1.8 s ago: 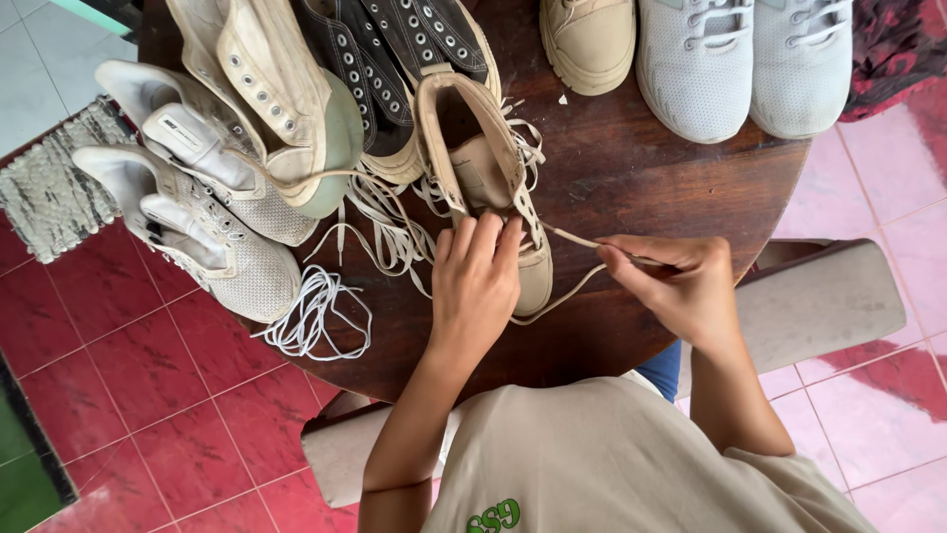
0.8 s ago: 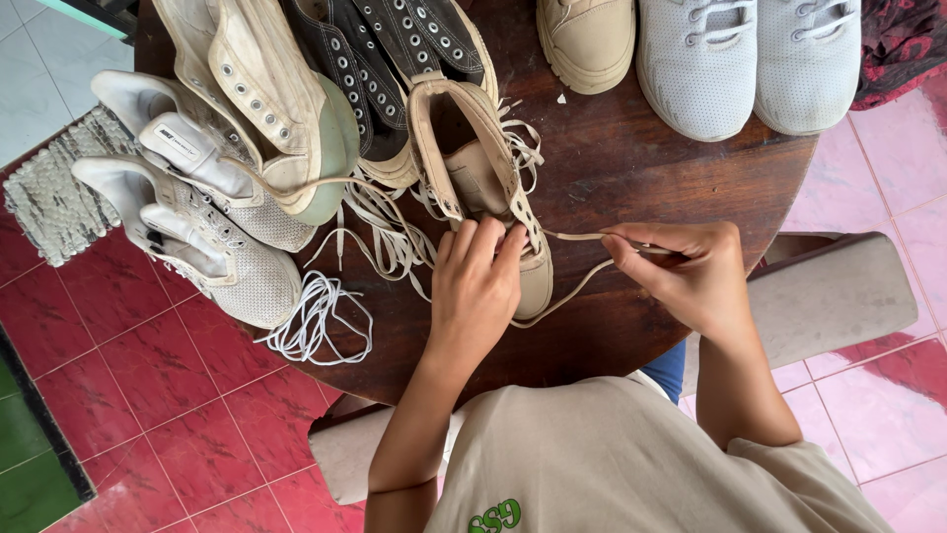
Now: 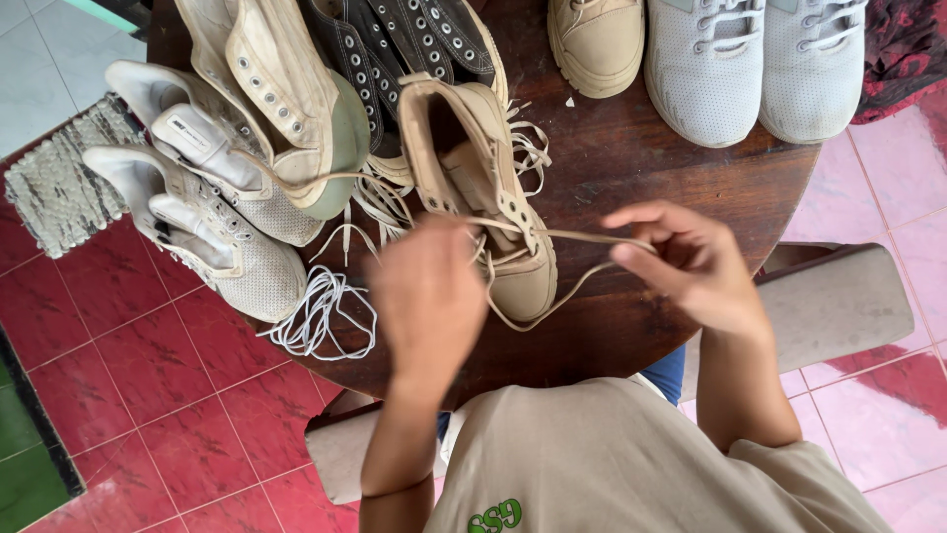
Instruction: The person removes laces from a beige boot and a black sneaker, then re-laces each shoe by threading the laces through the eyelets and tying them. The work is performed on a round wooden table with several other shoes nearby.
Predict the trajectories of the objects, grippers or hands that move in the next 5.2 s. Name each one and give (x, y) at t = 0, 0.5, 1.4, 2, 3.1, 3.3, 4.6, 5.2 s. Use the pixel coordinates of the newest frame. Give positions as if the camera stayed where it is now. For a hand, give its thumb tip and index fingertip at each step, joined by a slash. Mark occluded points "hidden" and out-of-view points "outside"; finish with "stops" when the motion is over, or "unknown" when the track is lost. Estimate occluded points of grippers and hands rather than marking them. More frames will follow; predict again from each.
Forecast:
beige high-top boot: (482, 192) (491, 187) (477, 204) (484, 201) (497, 195) (497, 192) (481, 208) (454, 215)
beige shoelace: (555, 234) (558, 233) (450, 248) (489, 256) (503, 258) (503, 255) (545, 218) (535, 275)
left hand: (452, 241)/(456, 222) (499, 247)/(503, 229) (144, 304)/(85, 284) (490, 290)/(482, 280) (482, 249)/(480, 253) (480, 246)/(481, 244) (497, 266)/(492, 238) (501, 279)/(506, 254)
right hand: (615, 251)/(609, 221) (627, 261)/(618, 228) (496, 243)/(502, 233) (574, 189)/(552, 204) (525, 262)/(517, 241) (523, 249)/(515, 229) outside (540, 266)/(528, 229)

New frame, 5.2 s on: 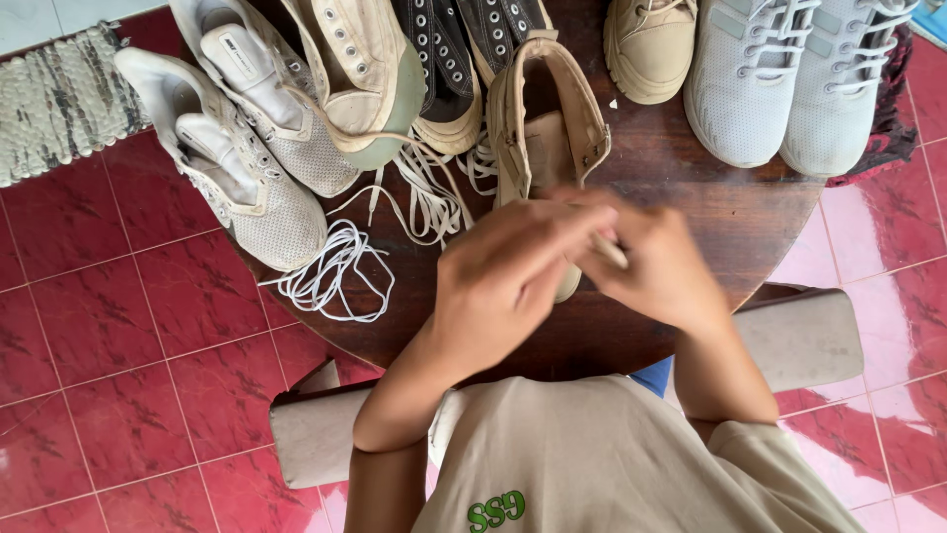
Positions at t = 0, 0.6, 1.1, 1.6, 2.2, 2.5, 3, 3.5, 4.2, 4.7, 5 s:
beige shoelace: (592, 241) (525, 204) (540, 201) (543, 207) (559, 223) (581, 216) (570, 229) (583, 246) (590, 241) (588, 222) (579, 214)
left hand: (573, 233)/(595, 202) (521, 240)/(511, 234) (518, 264)/(515, 246) (527, 253)/(529, 218) (535, 241)/(539, 211) (517, 238)/(521, 212) (637, 322)/(650, 253) (620, 311)/(618, 290) (603, 278)/(604, 263) (565, 218)/(571, 204) (529, 220)/(520, 229)
right hand: (582, 243)/(579, 204) (557, 200)/(558, 192) (575, 117)/(571, 114) (564, 228)/(564, 208) (600, 237)/(587, 211) (781, 184)/(784, 172) (707, 304)/(689, 278) (592, 318)/(581, 340) (653, 230)/(642, 218) (605, 214)/(607, 193) (606, 224)/(607, 193)

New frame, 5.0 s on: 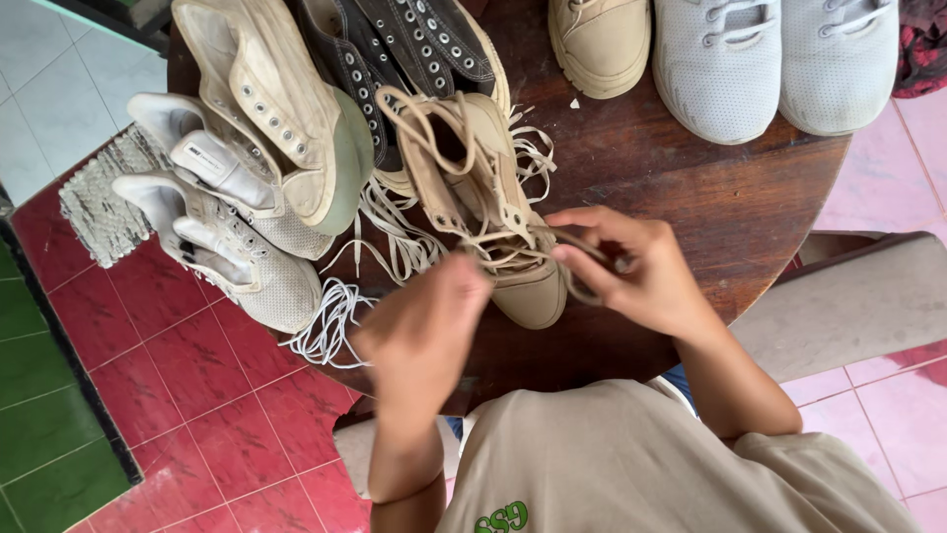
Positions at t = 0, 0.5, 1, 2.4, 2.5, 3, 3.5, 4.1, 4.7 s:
beige high-top boot: (482, 204) (495, 197) (496, 202) (496, 202) (496, 202) (496, 202) (500, 198) (505, 195) (495, 203)
beige shoelace: (521, 247) (544, 241) (485, 250) (469, 295) (467, 293) (483, 278) (479, 265) (480, 264) (483, 258)
left hand: (464, 265)/(453, 278) (513, 250)/(512, 213) (282, 255)/(244, 243) (254, 263)/(261, 249) (241, 259)/(247, 245) (405, 275)/(407, 268) (452, 265)/(447, 258) (457, 257)/(454, 254) (461, 285)/(443, 249)
right hand: (557, 249)/(553, 216) (572, 248)/(566, 218) (571, 244)/(568, 210) (513, 323)/(514, 308) (522, 323)/(520, 307) (529, 286)/(527, 265) (505, 243)/(495, 225) (493, 240)/(488, 229) (810, 181)/(766, 178)

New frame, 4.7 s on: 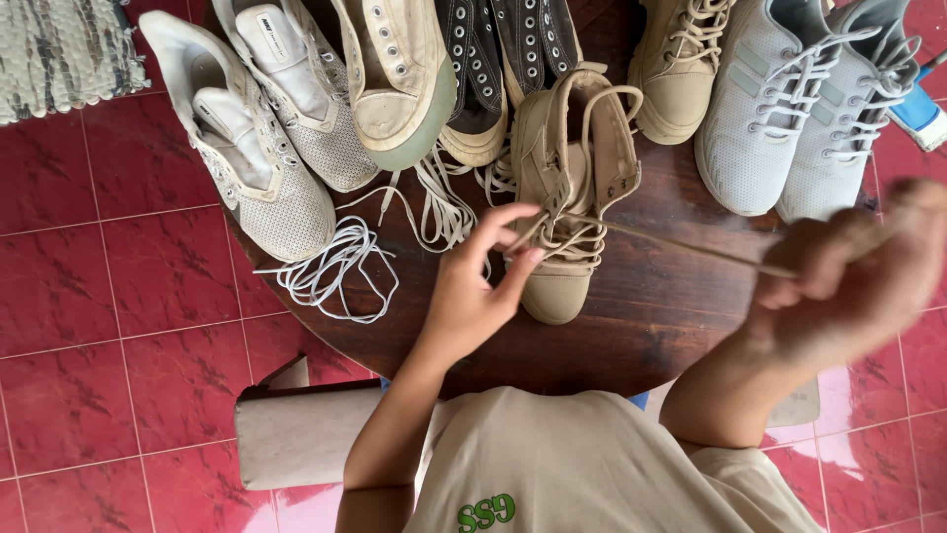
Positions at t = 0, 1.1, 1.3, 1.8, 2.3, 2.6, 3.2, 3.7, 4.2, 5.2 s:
beige shoelace: (584, 230) (601, 235) (590, 234) (566, 208) (572, 229) (582, 255) (596, 290) (620, 240) (621, 240) (615, 211)
left hand: (545, 252)/(540, 213) (563, 233)/(565, 210) (563, 230)/(555, 211) (546, 246)/(540, 227) (557, 257)/(553, 233) (650, 336)/(642, 301) (597, 343)/(604, 310) (572, 225)/(590, 195) (576, 225)/(587, 204) (511, 207)/(510, 185)
right hand: (904, 224)/(871, 215) (874, 339)/(825, 308) (840, 157)/(807, 152) (638, 18)/outside (667, 157)/(661, 158) (692, 294)/(689, 282) (721, 232)/(724, 207) (672, 227)/(685, 219) (648, 222)/(660, 214) (664, 232)/(671, 213)

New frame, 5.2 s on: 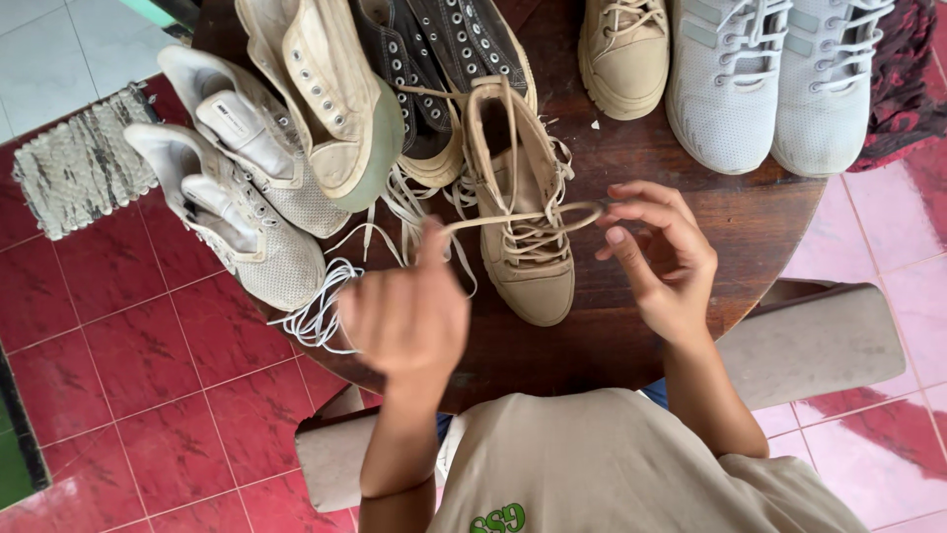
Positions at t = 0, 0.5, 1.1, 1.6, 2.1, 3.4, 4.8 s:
beige high-top boot: (518, 198) (518, 198) (518, 198) (518, 198) (521, 202) (501, 210) (516, 208)
beige shoelace: (536, 225) (471, 252) (512, 258) (512, 265) (519, 252) (518, 246) (544, 262)
left hand: (433, 241)/(427, 221) (242, 350)/(239, 330) (456, 291)/(464, 272) (407, 248)/(404, 227) (488, 234)/(476, 228) (502, 263)/(496, 254) (565, 317)/(561, 306)
right hand: (608, 231)/(609, 211) (566, 223)/(565, 210) (492, 337)/(482, 297) (505, 358)/(502, 343) (539, 281)/(536, 261) (808, 227)/(782, 199) (615, 273)/(575, 267)

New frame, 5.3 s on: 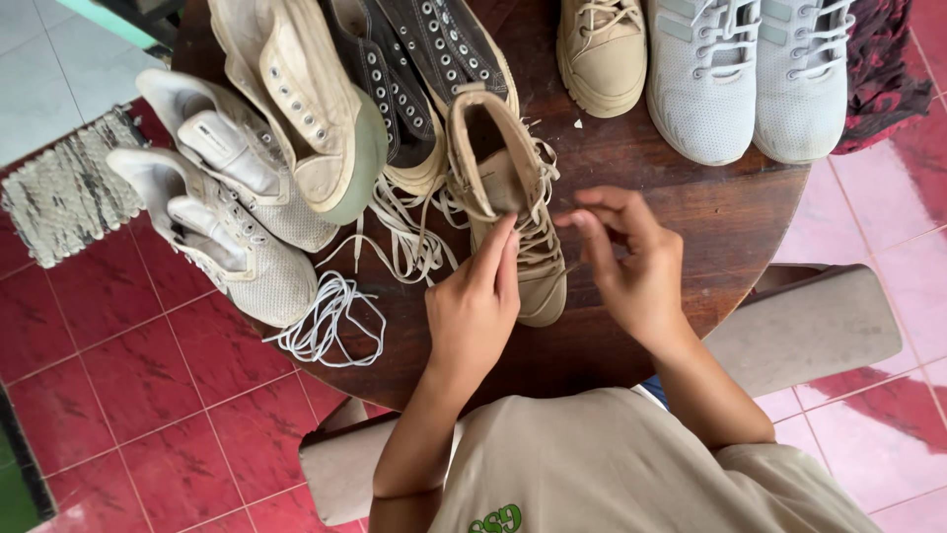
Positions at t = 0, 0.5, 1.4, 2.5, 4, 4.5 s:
beige high-top boot: (507, 204) (507, 203) (506, 202) (479, 219) (493, 217) (473, 217)
beige shoelace: (540, 244) (537, 235) (582, 222) (498, 253) (510, 247) (492, 258)
left hand: (514, 244)/(511, 216) (513, 235)/(521, 198) (568, 245)/(559, 203) (477, 234)/(468, 225) (474, 206)/(478, 221) (495, 275)/(499, 261)
right hand: (582, 217)/(584, 204) (546, 208)/(547, 195) outside/(905, 313) (526, 242)/(523, 228) (906, 222)/(883, 165) (510, 221)/(497, 223)

